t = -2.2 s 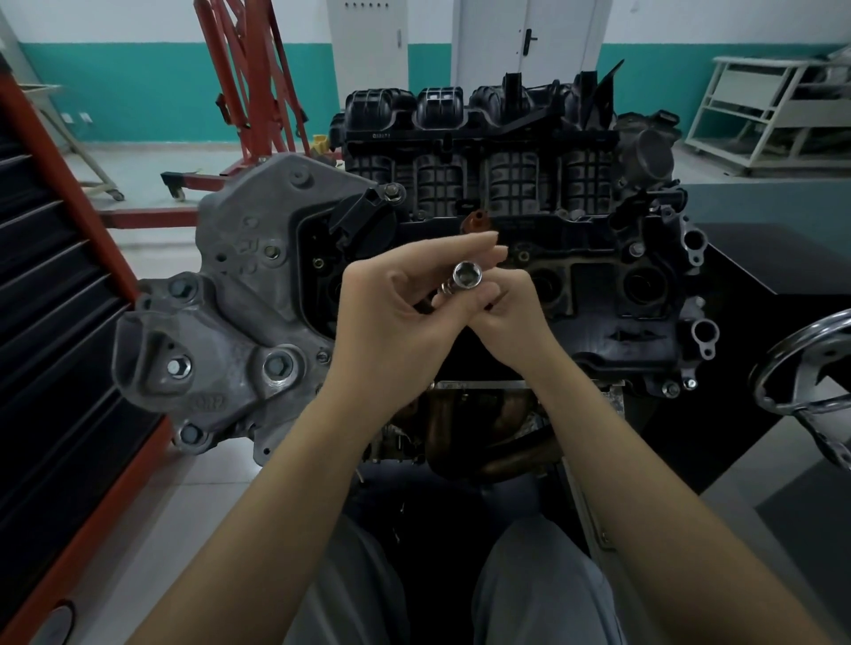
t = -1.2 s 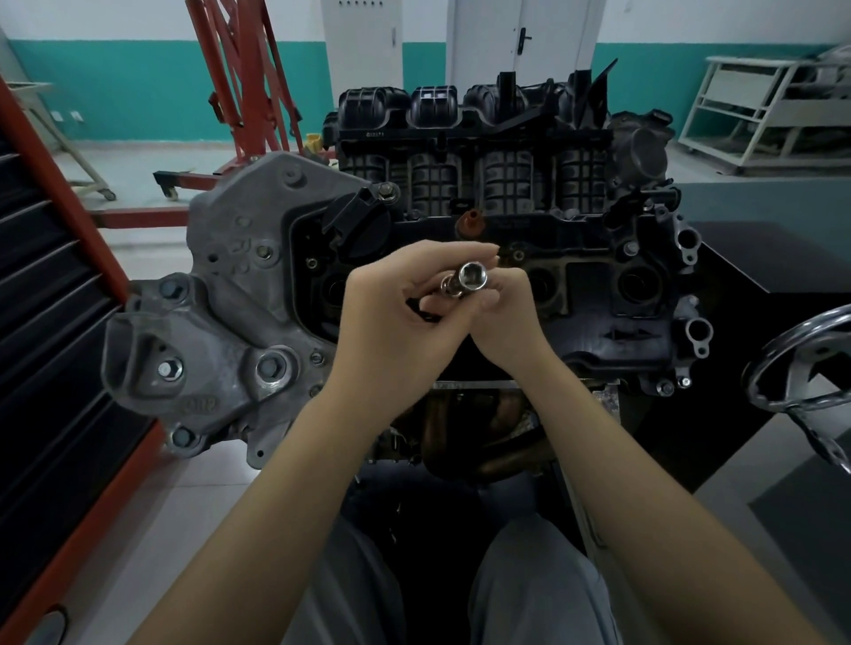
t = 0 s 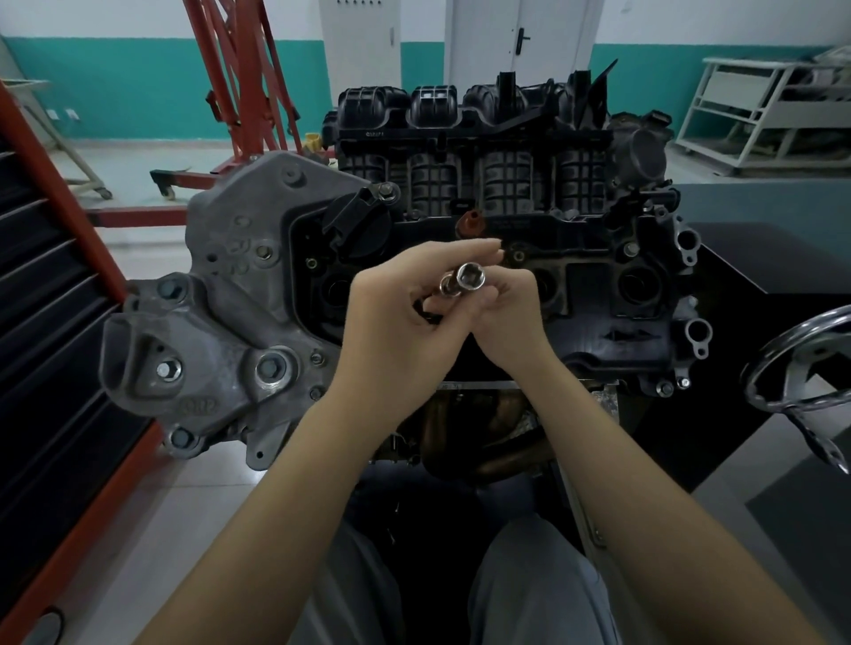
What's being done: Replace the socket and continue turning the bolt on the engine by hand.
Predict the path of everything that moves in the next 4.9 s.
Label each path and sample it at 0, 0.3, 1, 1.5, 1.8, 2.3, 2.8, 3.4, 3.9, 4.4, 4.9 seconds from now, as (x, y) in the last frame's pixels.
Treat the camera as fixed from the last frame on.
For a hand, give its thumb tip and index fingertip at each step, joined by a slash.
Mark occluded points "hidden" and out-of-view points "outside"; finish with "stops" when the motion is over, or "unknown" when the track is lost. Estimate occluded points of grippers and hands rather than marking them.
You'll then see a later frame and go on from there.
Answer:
chrome socket extension bar: (465, 279) (459, 274) (454, 277) (455, 279) (457, 285) (450, 277) (454, 279) (450, 288) (450, 284) (459, 284) (462, 276)
left hand: (483, 291)/(486, 240) (476, 290)/(479, 236) (486, 289)/(481, 244) (480, 295)/(483, 240) (489, 294)/(470, 253) (471, 290)/(474, 238) (473, 299)/(477, 241) (485, 299)/(477, 254) (487, 293)/(473, 247) (488, 299)/(485, 244) (476, 295)/(475, 241)
right hand: (431, 295)/(426, 284) (434, 290)/(431, 272) (429, 294)/(430, 270) (432, 293)/(430, 269) (432, 298)/(432, 270) (431, 291)/(429, 267) (433, 292)/(428, 267) stops

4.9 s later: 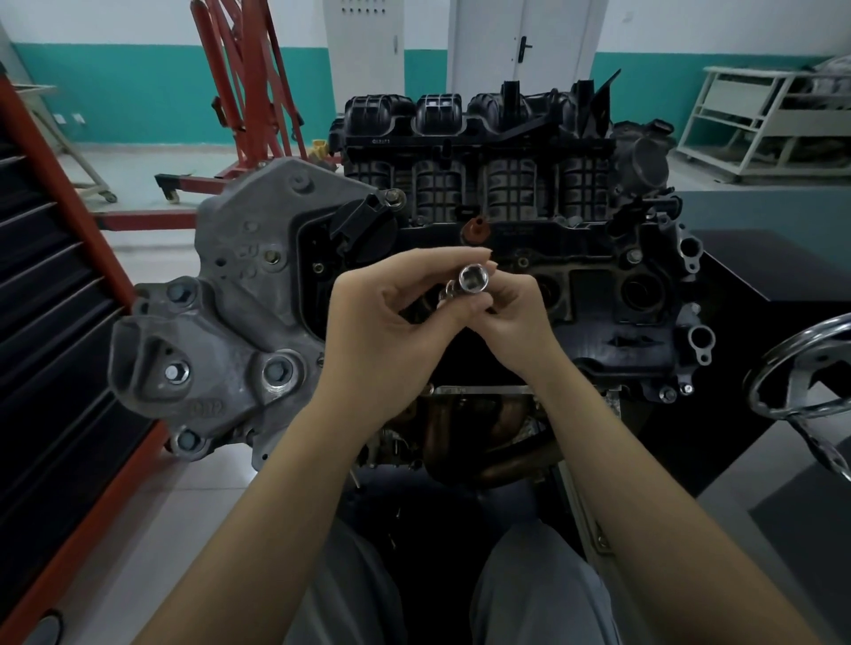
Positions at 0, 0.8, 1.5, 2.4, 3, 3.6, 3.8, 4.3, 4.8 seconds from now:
left hand: (482, 300)/(482, 248) (503, 296)/(491, 253) (503, 306)/(504, 250) (491, 309)/(490, 259) (484, 296)/(477, 249) (484, 307)/(491, 251) (485, 298)/(481, 252) (484, 295)/(483, 247) (488, 308)/(496, 248)

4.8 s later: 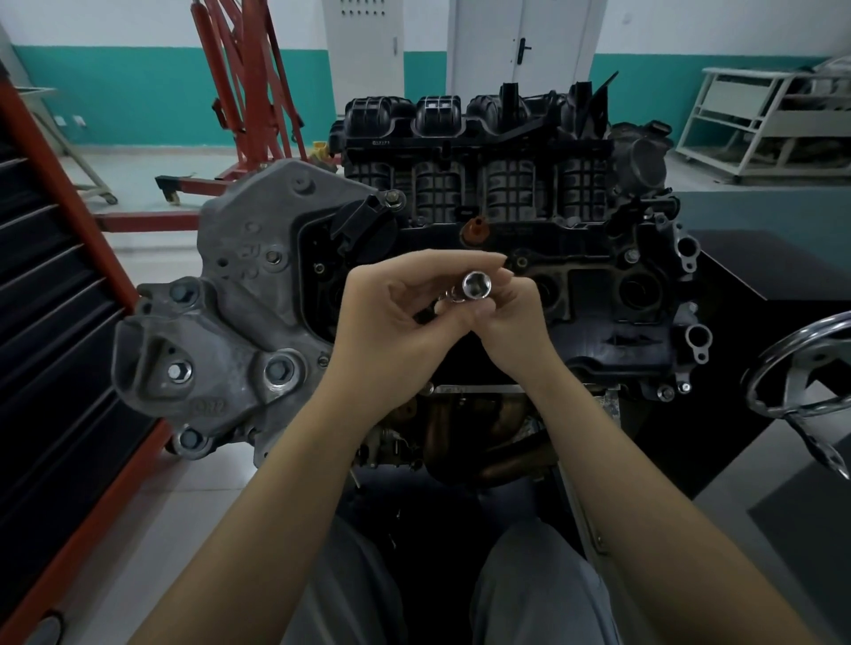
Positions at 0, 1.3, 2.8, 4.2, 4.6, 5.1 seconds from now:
chrome socket extension bar: (471, 287) (471, 282) (459, 285) (466, 275) (468, 277) (458, 272)
left hand: (486, 307)/(494, 248) (478, 302)/(474, 251) (499, 296)/(488, 250) (497, 289)/(490, 242) (502, 287)/(495, 241) (483, 286)/(485, 235)
right hand: (436, 298)/(438, 275) (436, 294)/(416, 282) (434, 299)/(432, 276) (437, 289)/(432, 275) (435, 290)/(432, 273) (438, 289)/(428, 268)

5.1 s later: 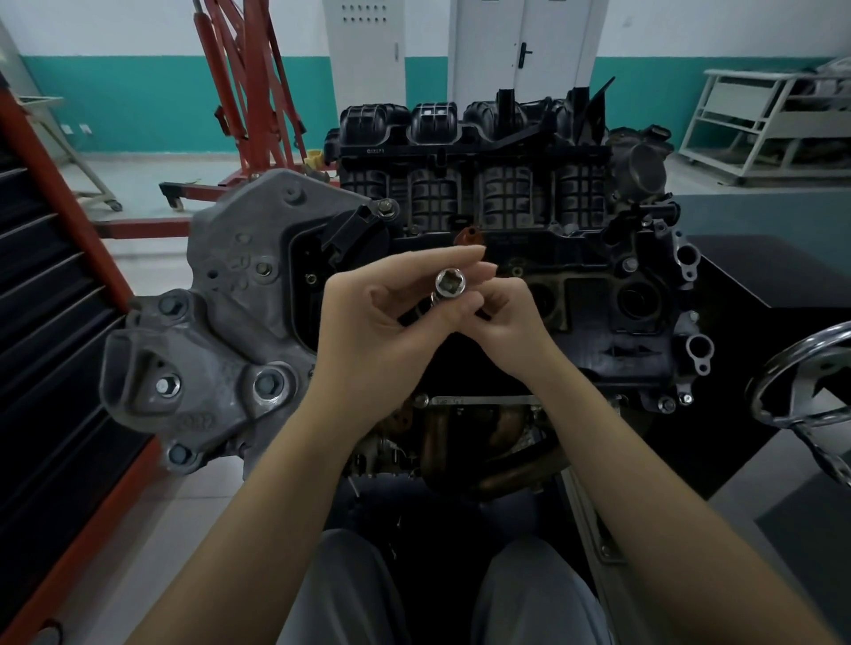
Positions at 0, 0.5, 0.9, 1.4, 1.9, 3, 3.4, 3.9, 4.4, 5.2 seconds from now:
left hand: (472, 300)/(474, 247) (478, 305)/(484, 245) (476, 309)/(483, 246) (480, 316)/(479, 262) (485, 312)/(474, 267) (472, 311)/(479, 249) (473, 311)/(479, 251) (487, 316)/(476, 266) (473, 309)/(465, 258) (479, 312)/(470, 272)
right hand: (429, 301)/(417, 280) (430, 306)/(427, 295) (428, 308)/(423, 296) (429, 314)/(427, 298) (426, 309)/(425, 286) (426, 309)/(424, 278) (424, 312)/(420, 301) (423, 311)/(420, 289) (427, 304)/(424, 277) (421, 307)/(415, 290)

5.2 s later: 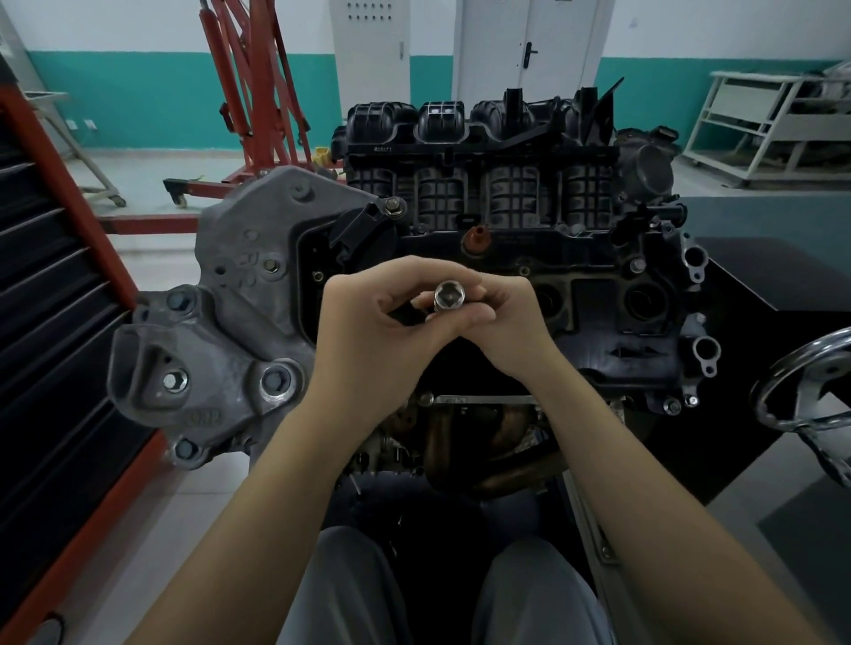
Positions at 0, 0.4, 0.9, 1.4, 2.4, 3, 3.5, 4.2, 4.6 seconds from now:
chrome socket extension bar: (447, 297) (460, 296) (459, 291) (457, 295) (469, 294) (459, 279) (452, 290) (457, 291) (459, 290)
left hand: (488, 311)/(480, 271) (495, 310)/(487, 263) (483, 307)/(481, 247) (477, 310)/(481, 246) (499, 313)/(488, 265) (476, 300)/(476, 247) (472, 306)/(479, 249) (482, 309)/(478, 259) (485, 309)/(471, 258)
right hand: (428, 306)/(422, 289) (433, 308)/(432, 293) (439, 305)/(433, 284) (436, 304)/(426, 294) (432, 313)/(430, 288) (436, 303)/(431, 284) (436, 302)/(427, 288) (438, 308)/(434, 276) (433, 305)/(438, 279)

